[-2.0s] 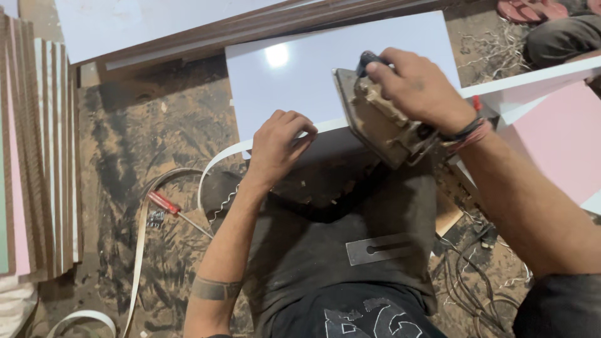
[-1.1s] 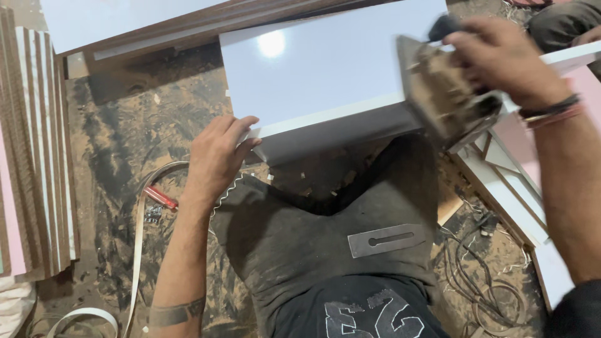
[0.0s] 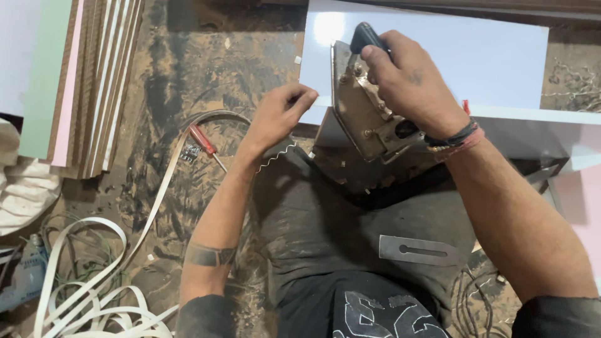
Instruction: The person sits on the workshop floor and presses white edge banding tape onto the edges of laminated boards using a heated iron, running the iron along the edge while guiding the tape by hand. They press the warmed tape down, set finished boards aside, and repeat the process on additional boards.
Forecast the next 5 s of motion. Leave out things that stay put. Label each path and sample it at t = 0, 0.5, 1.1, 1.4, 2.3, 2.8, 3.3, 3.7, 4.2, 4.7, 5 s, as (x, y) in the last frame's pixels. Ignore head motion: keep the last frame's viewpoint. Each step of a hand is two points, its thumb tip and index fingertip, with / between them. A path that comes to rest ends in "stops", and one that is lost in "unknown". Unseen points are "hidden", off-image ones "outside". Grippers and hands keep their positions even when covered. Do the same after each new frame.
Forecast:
metal clothes iron with black handle: (371, 99) (364, 100) (364, 101) (368, 98) (370, 99) (370, 99) (371, 105) (497, 115) (436, 114) (433, 120) outside
white laminated board: (498, 131) (498, 131) (498, 131) (498, 131) (498, 131) (500, 131) (500, 134) (523, 132) (531, 134) (539, 135) (527, 142)
white edge banding tape: (216, 115) (215, 109) (213, 109) (201, 105) stops
left hand: (316, 99)/(312, 96) (328, 103)/(322, 106) (297, 107)/(293, 104) (331, 179)/(327, 169) (353, 210)/(352, 209) (326, 122)/(323, 100) (328, 118)/(329, 106) (331, 121)/(330, 108) (331, 123)/(329, 110) (328, 125)/(326, 112) (325, 127)/(324, 105)
right hand: (368, 48)/(370, 55) (367, 51)/(368, 60) (367, 50)/(370, 62) (368, 51)/(372, 59) (365, 51)/(370, 57) (365, 52)/(371, 57) (357, 56)/(364, 60) (505, 68)/(495, 74) (428, 67)/(420, 72) (415, 79)/(413, 71) outside

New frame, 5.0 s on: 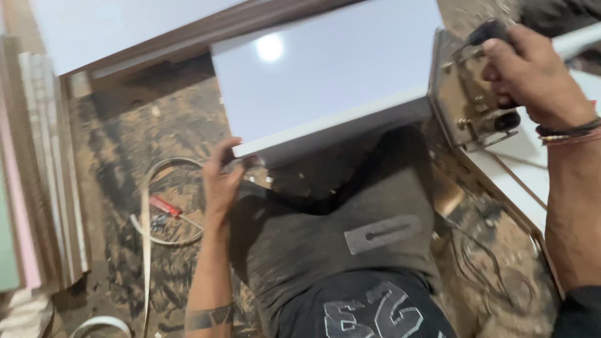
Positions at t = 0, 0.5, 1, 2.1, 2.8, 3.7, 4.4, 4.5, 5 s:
metal clothes iron with black handle: (474, 89) (454, 179) (453, 189) stops
white laminated board: (404, 113) (417, 99) (383, 115) (414, 106) (414, 99) (347, 121) (351, 127) (337, 130) (338, 132)
left hand: (250, 159)/(241, 141) (252, 150)/(246, 137) (255, 150)/(251, 136) (307, 155)/(290, 101) (284, 143)/(271, 108) (225, 119)/(222, 104) (149, 122)/(156, 118) (150, 122)/(137, 115) (355, 253)/(346, 239)
right hand: (485, 51)/(484, 57) (438, 168)/(447, 169) (461, 47)/(460, 44) (442, 113)/(434, 67) (409, 105)/(424, 75) (449, 65)/(445, 63) (386, 88)/(388, 53) (463, 61)/(470, 37) (503, 55)/(506, 49)

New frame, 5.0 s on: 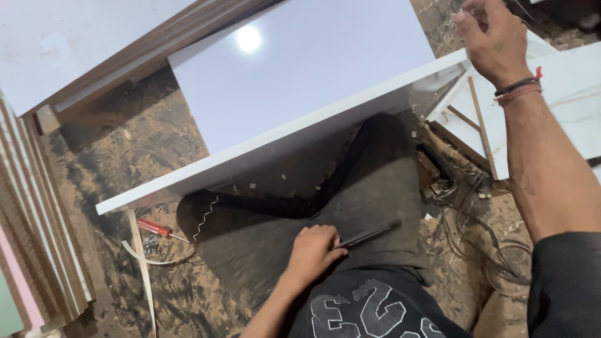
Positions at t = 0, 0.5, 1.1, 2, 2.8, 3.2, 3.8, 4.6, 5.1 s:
white laminated board: (305, 131) (310, 132) (317, 130) (303, 136) (313, 127) (314, 134) (326, 132) (298, 139) (276, 152)
flat slotted metal blade: (364, 237) (341, 202) (264, 126) (411, 29) (322, 66) (453, 22) (394, 48) (311, 93) (96, 184)
left hand: (343, 252)/(332, 239) (343, 199)/(352, 189) (269, 122)/(282, 120) (486, 32)/(497, 28) (376, 71)/(382, 70) (524, 40)/(530, 36) (373, 56)/(389, 29) (108, 205)/(122, 192) (103, 215)/(88, 193)
right hand: (465, 21)/(470, 13) (469, 11)/(468, 26) outside/(477, 21) (536, 2)/(498, 7) (534, 11)/(495, 15) (536, 32)/(508, 22) (378, 63)/(378, 34) (288, 121)/(285, 119) (106, 197)/(106, 195)

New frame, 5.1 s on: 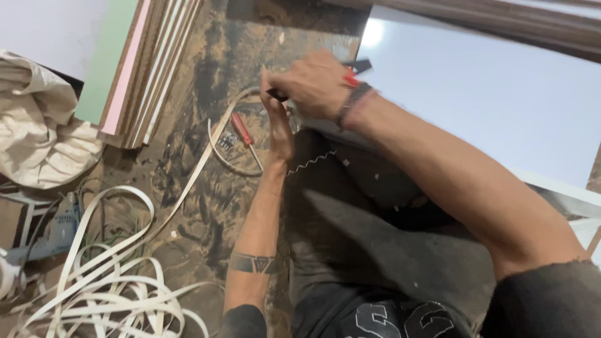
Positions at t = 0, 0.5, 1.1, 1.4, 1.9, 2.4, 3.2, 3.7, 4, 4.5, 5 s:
white laminated board: (451, 169) (492, 175) (590, 169) outside outside outside outside outside outside hidden hidden
white laminated board: (479, 99) (479, 99) (479, 99) (479, 99) (479, 99) (479, 99) (479, 99) (479, 99) (479, 99) (484, 114) (484, 115)
flat slotted metal blade: (324, 79) (427, 256) (441, 273) stops
curly white tape shaving: hidden (320, 68) hidden hidden hidden hidden hidden hidden (490, 284) (311, 123) (309, 122)
left hand: (273, 100)/(264, 70) (366, 151)/(375, 126) outside outside (499, 167)/(490, 149) (507, 321)/(494, 300) outside/(486, 332) outside (498, 226)/(503, 224) (361, 133)/(352, 107) (347, 126)/(351, 124)
right hand: (290, 88)/(290, 86) (405, 255)/(408, 245) (457, 158)/(429, 144) (475, 163)/(472, 150) outside outside outside outside (583, 335)/(585, 334) (463, 171)/(479, 143) (469, 158)/(485, 136)

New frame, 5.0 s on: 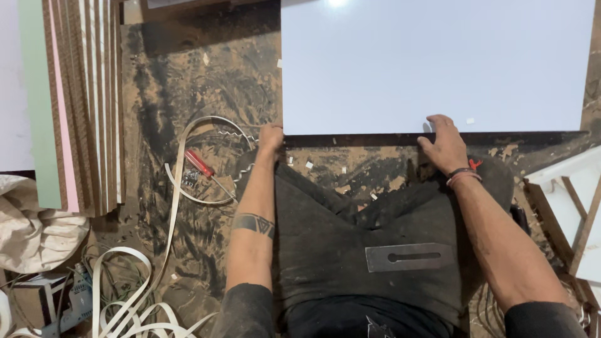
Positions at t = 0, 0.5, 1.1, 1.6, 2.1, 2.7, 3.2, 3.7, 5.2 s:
white laminated board: (434, 61) (439, 78) (455, 84) (399, 141) (395, 145) (420, 166) (454, 174) (455, 170) (465, 156)
white edge banding tape: (183, 146) (183, 146) (183, 146) (177, 160) (191, 178) (117, 128) (245, 146) (356, 139) (442, 133)
left hand: (288, 124)/(294, 120) (315, 136)/(304, 136) (291, 138)/(292, 141) (181, 152)/(178, 146) (211, 190)/(197, 197) (95, 132)/(104, 117) (329, 159)/(334, 141) (281, 153)/(286, 136) outside
right hand: (406, 126)/(419, 96) (406, 141)/(415, 105) (449, 135)/(426, 108) (435, 147)/(437, 123) (417, 153)/(421, 128) (401, 171)/(402, 151) (391, 160)/(389, 134) (471, 158)/(468, 141) (505, 206)/(511, 200)

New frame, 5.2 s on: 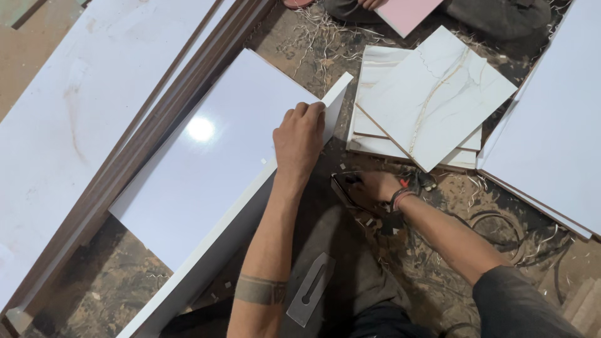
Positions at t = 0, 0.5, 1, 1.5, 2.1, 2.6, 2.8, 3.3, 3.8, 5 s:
metal clothes iron with black handle: (355, 191) (387, 174) (357, 75) (313, 108) (213, 214) (291, 121) (273, 140) (221, 195) (167, 256) (113, 329)
white laminated board: (242, 214) (238, 218) (225, 231) (220, 240) (218, 253) (213, 255) (216, 246) (221, 243) (225, 235) (226, 236)
white edge banding tape: (235, 207) (233, 209) (219, 223) (213, 234) (196, 262) (191, 263) (192, 262) (187, 271) (148, 314) outside
left hand: (322, 114)/(322, 109) (318, 113)/(317, 111) (321, 109)/(315, 111) (300, 134)/(296, 136) (249, 203)/(241, 204) (244, 204)/(232, 204) (244, 203)/(232, 204) (240, 211)/(230, 209) (209, 247)/(199, 245) (188, 276)/(181, 269)
right hand: (352, 181)/(355, 170) (389, 139)/(390, 140) (354, 28)/(360, 22) (304, 60)/(319, 53) (225, 144)/(243, 131) (292, 75)/(299, 62) unknown

